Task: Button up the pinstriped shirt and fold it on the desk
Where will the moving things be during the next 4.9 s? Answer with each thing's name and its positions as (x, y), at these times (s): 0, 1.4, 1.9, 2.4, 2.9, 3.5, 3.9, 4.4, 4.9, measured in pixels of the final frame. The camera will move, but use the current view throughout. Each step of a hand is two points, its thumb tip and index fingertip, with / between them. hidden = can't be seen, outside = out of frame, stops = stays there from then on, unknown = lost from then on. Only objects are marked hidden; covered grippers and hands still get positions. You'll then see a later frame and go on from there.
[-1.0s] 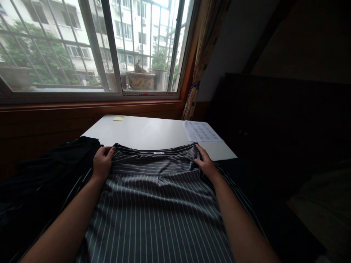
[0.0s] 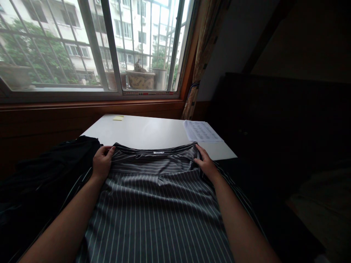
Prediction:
black pinstriped shirt: (157, 205) (158, 205) (157, 204) (157, 205) (160, 206) (161, 208) (160, 211) (161, 212) (164, 214)
left hand: (115, 148)/(114, 149) (108, 146)/(108, 148) (106, 146)/(106, 146) (115, 150)/(115, 146) (120, 152)/(123, 148) (130, 161)/(132, 152) (126, 165)/(132, 154) (91, 188)/(93, 171) (140, 218)/(155, 208)
right hand: (195, 158)/(195, 144) (196, 157)/(200, 144) (199, 155)/(203, 142) (201, 152)/(205, 143) (199, 151)/(196, 148) (203, 182)/(204, 172) (210, 190)/(210, 184) (212, 193)/(209, 183) (185, 206)/(181, 204)

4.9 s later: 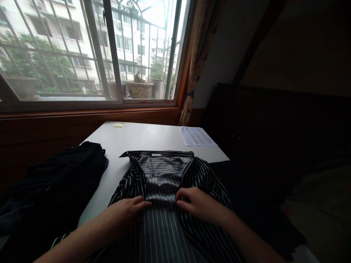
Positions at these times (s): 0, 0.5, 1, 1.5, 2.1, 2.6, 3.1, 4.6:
black pinstriped shirt: (162, 210) (161, 206) (162, 200) (161, 195) (162, 193) (163, 193) (162, 193) (159, 205)
left hand: (140, 214)/(153, 205) (132, 161)/(132, 160) (152, 167)/(154, 161) (146, 165)/(152, 160) (149, 166)/(151, 160) (151, 167)/(153, 164) (151, 167)/(152, 168) (146, 179)/(149, 178)
right hand: (180, 202)/(177, 202) (187, 162)/(190, 164) (186, 166)/(184, 163) (178, 164)/(179, 156) (180, 166)/(184, 155) (184, 159)/(187, 156) (186, 161)/(183, 160) (172, 173)/(169, 179)

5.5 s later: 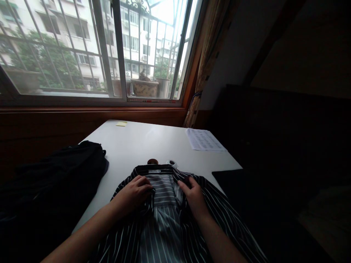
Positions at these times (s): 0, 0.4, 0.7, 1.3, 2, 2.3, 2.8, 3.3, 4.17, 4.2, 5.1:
left hand: (150, 192)/(155, 191) (149, 189)/(153, 189) (136, 185)/(150, 178) (148, 190)/(152, 188) (149, 190)/(152, 190) (147, 189)/(150, 190) (148, 188)/(152, 188) (151, 195)/(156, 193) (154, 199)/(157, 197) stops
right hand: (180, 180)/(179, 177) (184, 186)/(181, 181) (184, 187)/(182, 177) (183, 182)/(180, 178) (170, 197)/(168, 193) (168, 189)/(171, 188) (182, 183)/(179, 183) (164, 193)/(162, 191) (163, 194)/(160, 189) stops

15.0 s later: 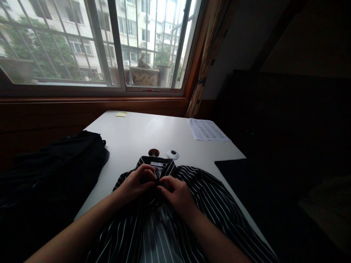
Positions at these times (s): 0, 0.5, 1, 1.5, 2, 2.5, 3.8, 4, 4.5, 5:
left hand: (155, 184)/(155, 171) (155, 185)/(157, 174) (154, 180)/(159, 175) (156, 184)/(158, 180) (155, 182)/(155, 179) stops
right hand: (160, 188)/(159, 183) (160, 189)/(159, 189) (161, 186)/(160, 187) (162, 184)/(161, 184) (161, 185)/(160, 183) (160, 187)/(159, 174) (162, 186)/(159, 184) stops

